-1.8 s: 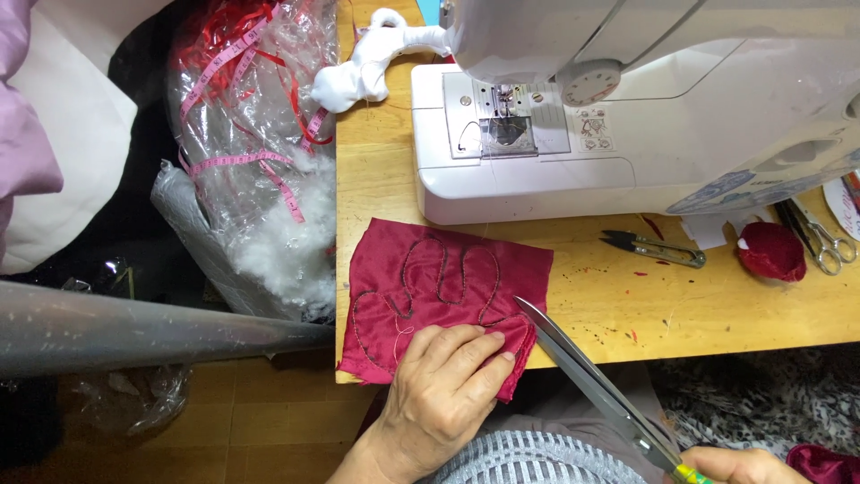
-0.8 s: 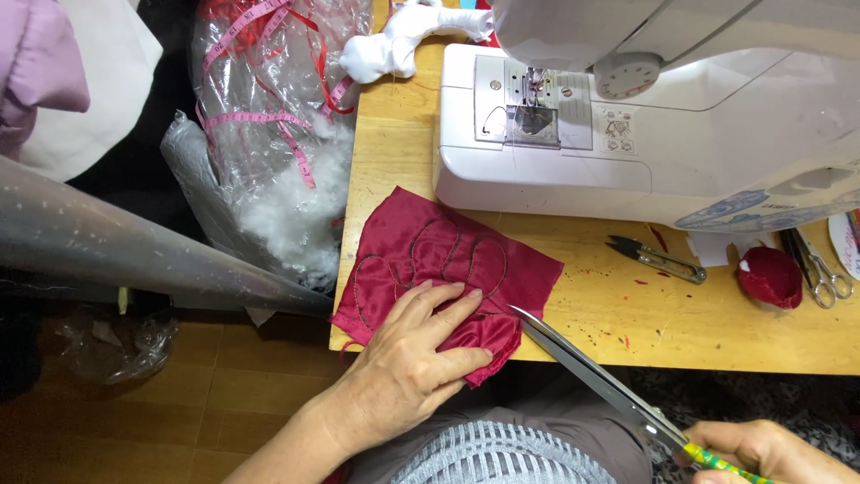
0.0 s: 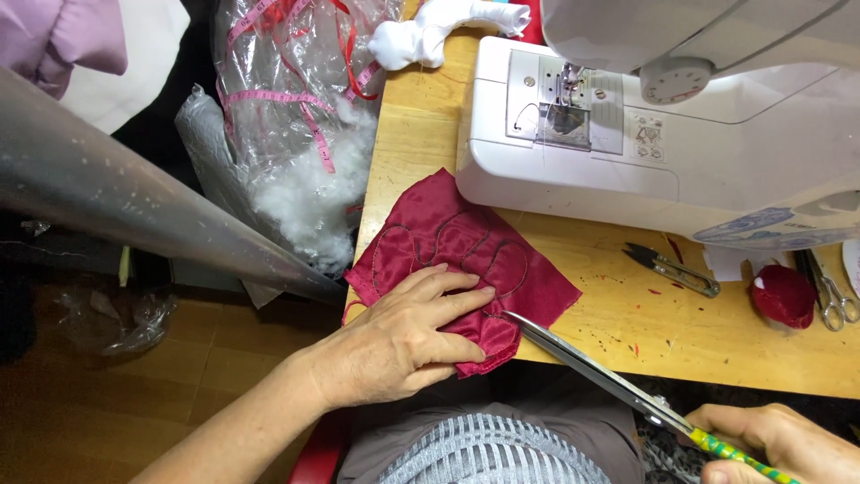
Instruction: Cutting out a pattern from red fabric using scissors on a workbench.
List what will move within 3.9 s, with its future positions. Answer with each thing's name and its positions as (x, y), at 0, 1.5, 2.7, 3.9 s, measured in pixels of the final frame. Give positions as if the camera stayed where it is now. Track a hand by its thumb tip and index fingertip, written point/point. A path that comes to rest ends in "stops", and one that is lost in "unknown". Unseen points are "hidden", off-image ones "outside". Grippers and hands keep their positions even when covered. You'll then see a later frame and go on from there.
large scissors with green-yellow handles: (652, 409) (653, 387) (647, 388) (640, 414)
left hand: (462, 366)/(482, 354) (443, 373)/(468, 362) (436, 374)/(464, 366) (442, 381)/(473, 370)
right hand: (697, 462)/(681, 462) (698, 442)/(687, 418) (689, 446)/(676, 408) (678, 483)/(670, 448)

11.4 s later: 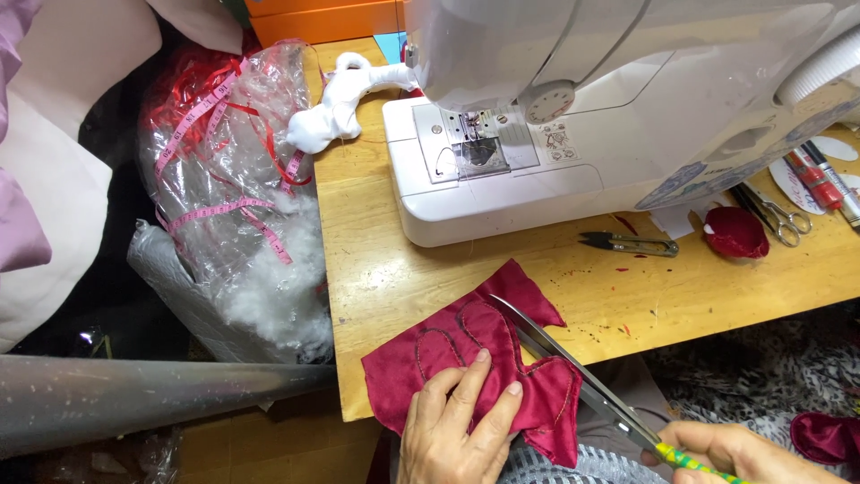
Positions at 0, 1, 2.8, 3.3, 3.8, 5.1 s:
large scissors with green-yellow handles: (618, 414) (617, 404) hidden hidden (627, 409) (634, 401)
red satin fabric with stitched pattern: (470, 366) (468, 365) (419, 330) (413, 331) stops
left hand: (500, 418)/(513, 383) (499, 416)/(509, 388) (477, 364)/(470, 356) (467, 365)/(458, 368) (468, 371)/(461, 367) (465, 378)/(456, 377)

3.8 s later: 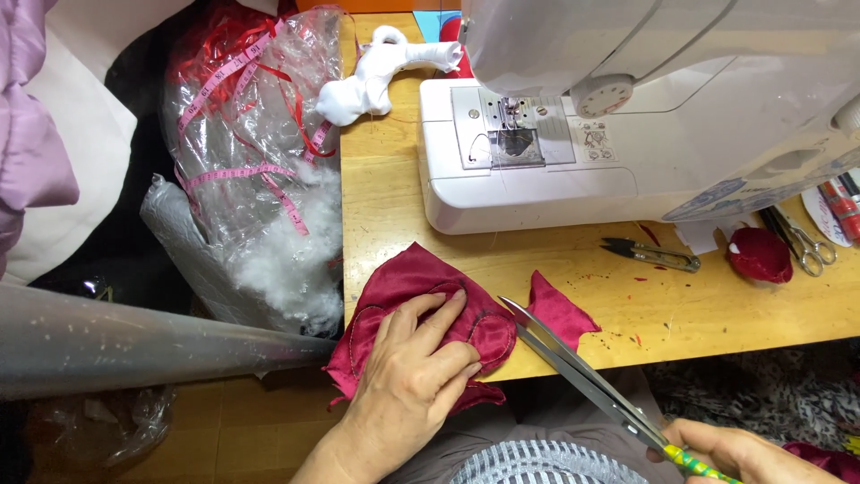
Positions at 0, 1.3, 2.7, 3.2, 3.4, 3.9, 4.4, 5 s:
large scissors with green-yellow handles: (626, 417) (634, 410) hidden (639, 419) (641, 418) (646, 415) (654, 401) (651, 388)
red satin fabric with stitched pattern: (422, 317) (421, 317) (445, 310) (439, 314) (439, 314) (440, 311) (440, 314) (431, 319)
left hand: (476, 361)/(470, 356) (474, 368)/(464, 366) (512, 373)/(506, 362) (508, 377)/(500, 382) (506, 379)/(499, 383) (505, 384)/(493, 382) (500, 391)/(485, 392) (489, 399)/(479, 400)
right hand: (663, 468)/(634, 468) (676, 463)/(673, 472) unknown

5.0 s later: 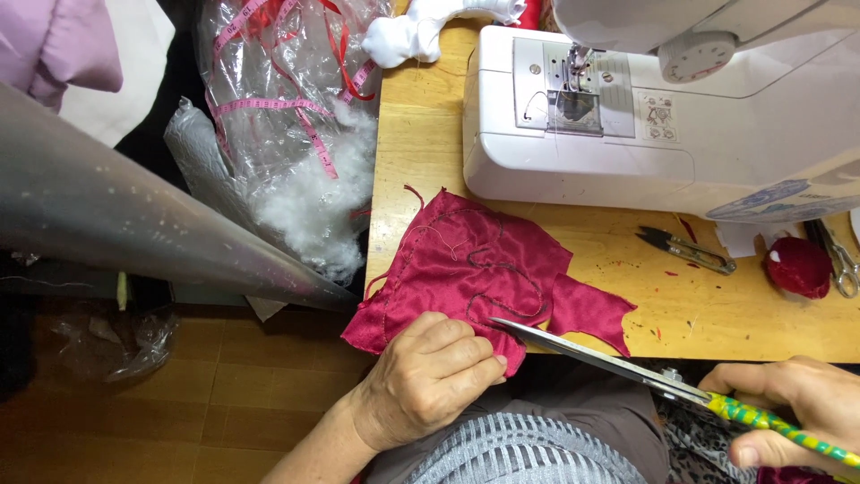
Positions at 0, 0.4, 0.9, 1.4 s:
right hand: (719, 451)/(703, 416) (711, 441)/(694, 388) (714, 452)/(697, 401) (699, 451)/(693, 418)

